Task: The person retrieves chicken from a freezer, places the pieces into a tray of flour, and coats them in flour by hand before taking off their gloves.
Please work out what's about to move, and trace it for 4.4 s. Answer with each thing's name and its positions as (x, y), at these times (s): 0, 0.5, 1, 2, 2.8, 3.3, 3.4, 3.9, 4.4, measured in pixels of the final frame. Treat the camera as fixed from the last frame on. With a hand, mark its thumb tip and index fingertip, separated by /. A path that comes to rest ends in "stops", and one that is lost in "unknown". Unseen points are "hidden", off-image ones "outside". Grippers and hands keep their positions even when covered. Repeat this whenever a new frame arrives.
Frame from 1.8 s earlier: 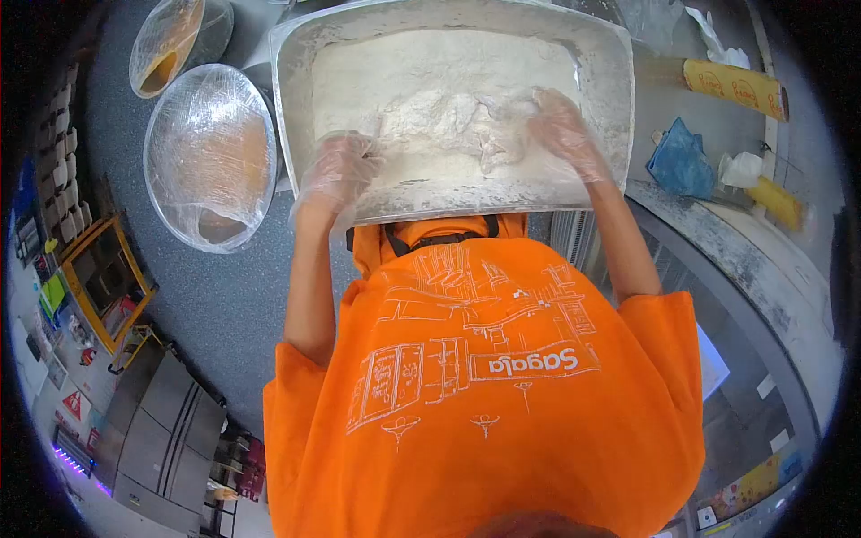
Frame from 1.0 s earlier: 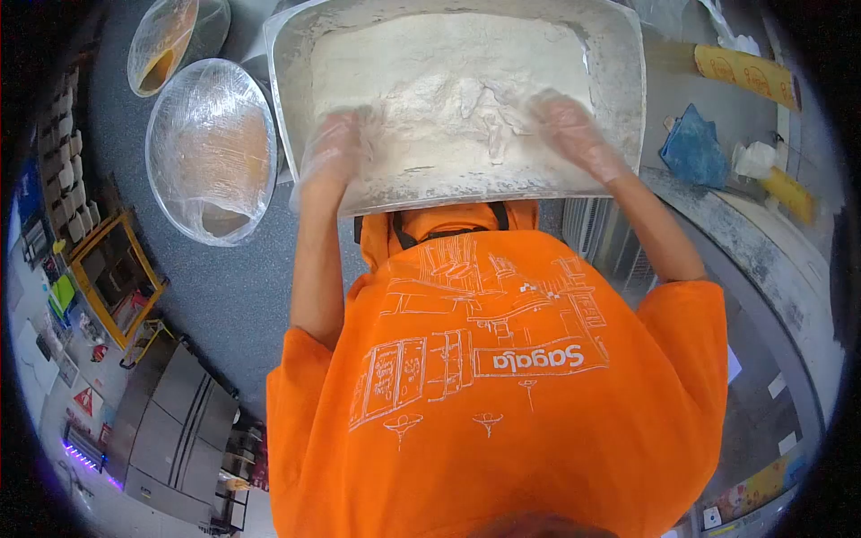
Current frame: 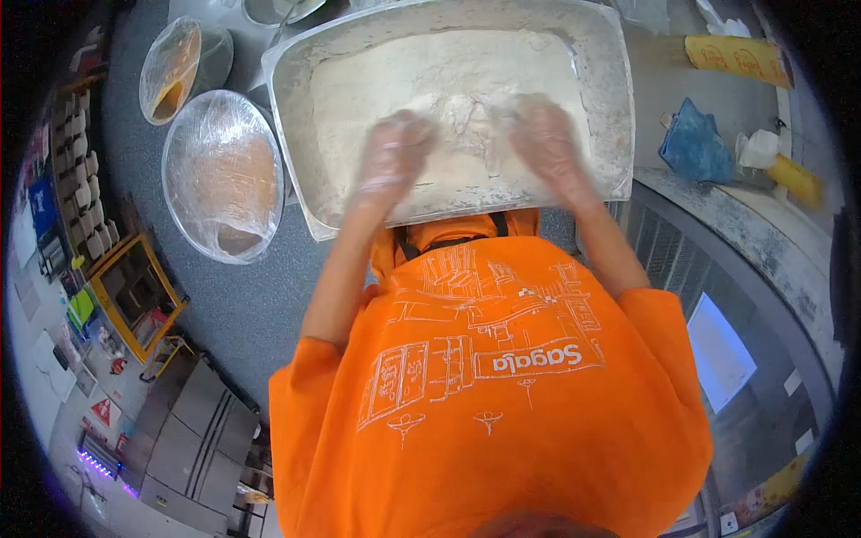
bunch of floured chicken pieces: (464, 118) (349, 130) (239, 226) (254, 195) (247, 223) (356, 72) (371, 68) stops
bunch of floured chicken pieces: hidden hidden (467, 127) (467, 127) (467, 127) (467, 127) (467, 127) (483, 132) (474, 130)
left hand: (429, 135)/(426, 136) (240, 205)/(234, 196) (222, 253)/(220, 252) (212, 240)/(226, 239) (199, 272)/(198, 263) (271, 161)/(269, 143) (344, 143)/(342, 126) (440, 146)/(442, 143) (451, 132)/(452, 126)
right hand: (518, 122)/(517, 107) (363, 135)/(346, 119) (212, 256)/(208, 252) (228, 240)/(234, 233) (205, 270)/(201, 265) (310, 123)/(319, 103) (442, 91)/(445, 75) (506, 125)/(509, 116) (498, 149)/(496, 144)

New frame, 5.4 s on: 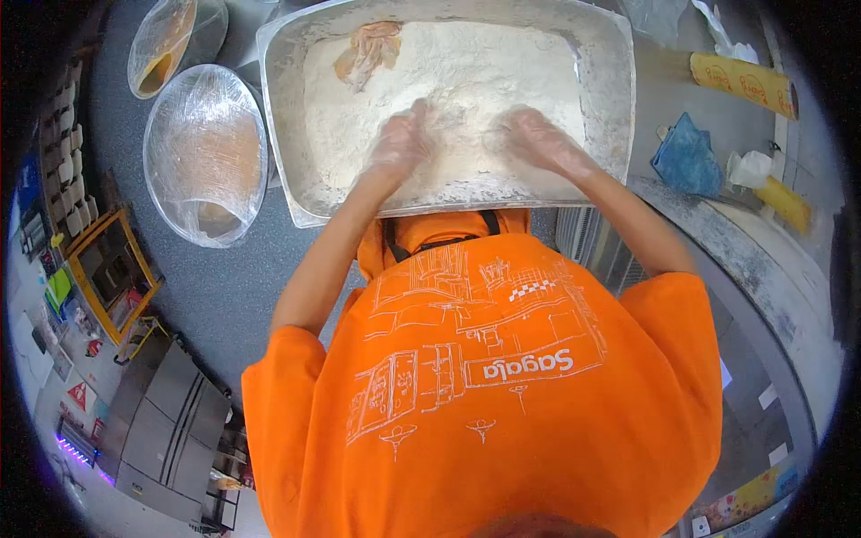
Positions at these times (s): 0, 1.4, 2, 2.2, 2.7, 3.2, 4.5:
bunch of floured chicken pieces: (464, 124) (459, 96) (199, 223) (205, 217) (201, 214) (210, 203) (215, 211)
left hand: (422, 132)/(424, 120) (431, 103)/(424, 97) (198, 235)/(198, 227) (194, 224)/(202, 220) (188, 225)/(198, 218) (200, 215)/(208, 206) (201, 226)/(202, 218)
right hand: (503, 135)/(500, 129) (484, 91)/(489, 81) (187, 240)/(190, 234) (196, 235)/(199, 225) (194, 227)/(191, 219) (196, 223)/(193, 215) (207, 226)/(216, 217)

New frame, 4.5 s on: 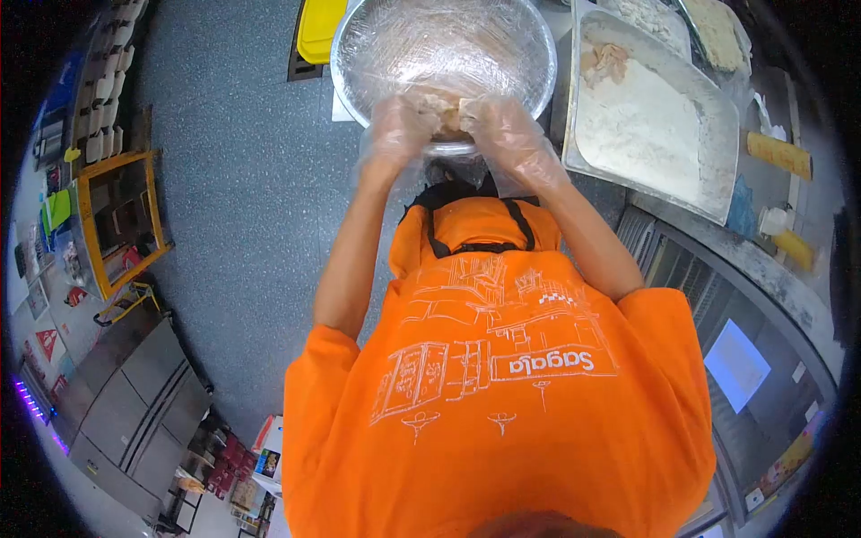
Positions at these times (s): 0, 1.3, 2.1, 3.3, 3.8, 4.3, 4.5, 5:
bunch of floured chicken pieces: (448, 113) (622, 117) (637, 157) (640, 124) (651, 130) (652, 108) (659, 144) (663, 107)
left hand: (433, 117)/(426, 111) (608, 50)/(585, 45) (632, 139)/(614, 131) (635, 115)/(609, 110) (651, 126)/(628, 120) (646, 99)/(633, 92) (652, 124)/(629, 124) (651, 122)/(635, 111)
right hand: (468, 115)/(473, 114) (653, 78)/(645, 65) (662, 146)/(650, 147) (643, 128)/(631, 124) (653, 125)/(644, 121) (654, 116)/(650, 107) (663, 146)/(658, 136) (670, 113)/(661, 108)

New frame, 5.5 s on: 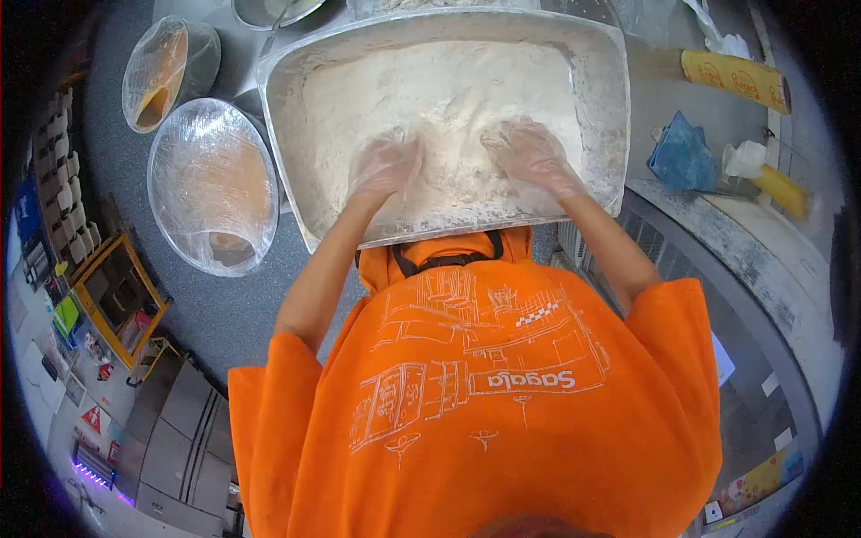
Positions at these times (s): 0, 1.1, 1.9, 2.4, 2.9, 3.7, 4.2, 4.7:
bunch of floured chicken pieces: (455, 148) (458, 158) (468, 131) (466, 128) (460, 128) (465, 149) (467, 154) (457, 143)
left hand: (432, 148)/(418, 147) (430, 150)/(417, 137) (447, 130)/(437, 122) (448, 140)/(447, 132) (452, 131)/(448, 134) (436, 156)/(433, 143) (447, 164)/(440, 150) (435, 154)/(426, 126)
right hand: (480, 148)/(486, 137) (485, 156)/(484, 133) (493, 124)/(486, 117) (487, 133)/(469, 130) (460, 146)/(456, 139) (491, 145)/(477, 126) (485, 161)/(475, 140) (489, 161)/(487, 128)

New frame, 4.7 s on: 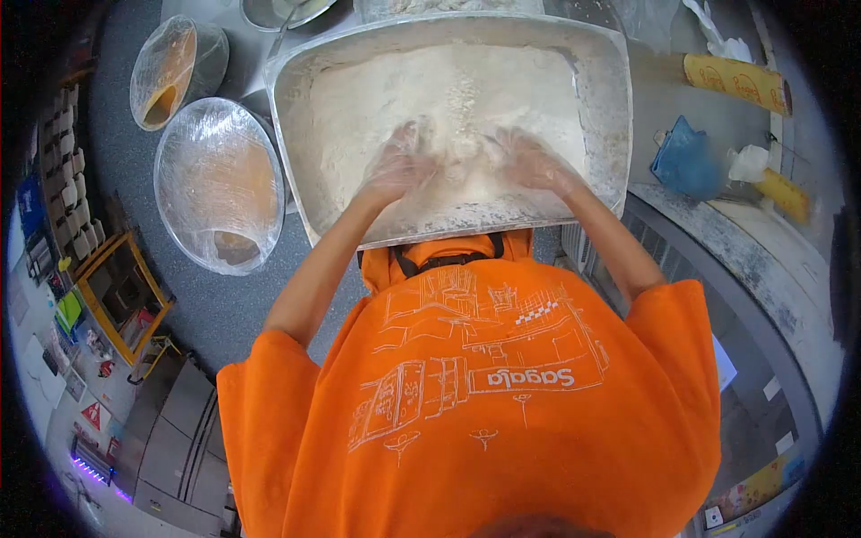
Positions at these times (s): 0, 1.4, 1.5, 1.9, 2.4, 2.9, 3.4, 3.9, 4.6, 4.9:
bunch of floured chicken pieces: (461, 145) (481, 128) (479, 117) (483, 99) hidden hidden hidden hidden hidden hidden
left hand: (440, 156)/(431, 128) (457, 155)/(463, 150) (456, 146)/(460, 142) (440, 123)/(448, 120) (428, 79)/(428, 67) (469, 183)/(451, 166) (463, 160)/(460, 142) (460, 146)/(459, 139) (473, 118)/(470, 105) (446, 9)/outside
right hand: (493, 164)/(491, 131) (508, 137)/(509, 132) (504, 137)/(506, 135) (504, 106)/(504, 104) (518, 64)/(512, 45) (501, 166)/(503, 157) (498, 156)/(500, 153) (501, 152)/(503, 149) (493, 115)/(498, 100) (521, 14)/outside

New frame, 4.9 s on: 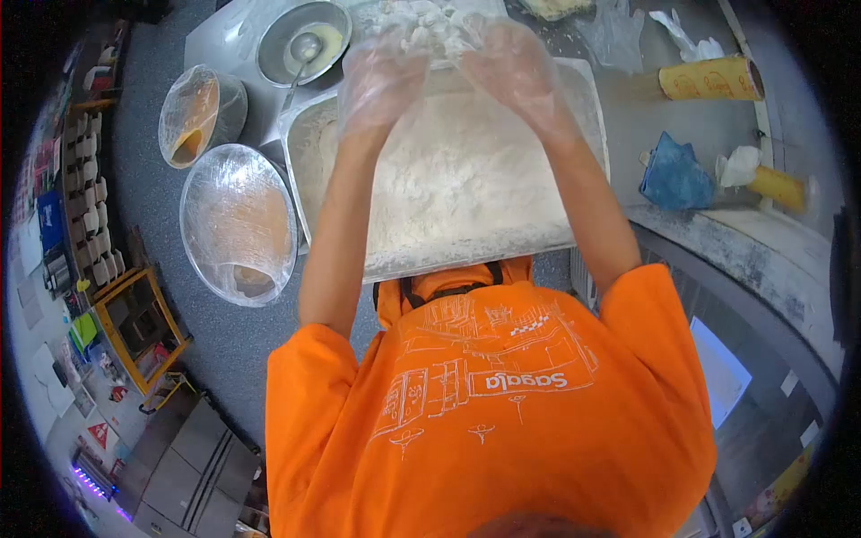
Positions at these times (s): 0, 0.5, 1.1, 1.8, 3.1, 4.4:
left hand: (419, 65)/(407, 55) (436, 157)/(425, 161) (243, 355)/(246, 344) (198, 361)/(202, 360) (129, 215)/(134, 212) (143, 24)/(139, 26)
right hand: (466, 62)/(455, 49) (476, 145)/(444, 144) (226, 311)/(207, 301) (194, 378)/(196, 373) (133, 220)/(134, 214) (148, 73)/(149, 77)

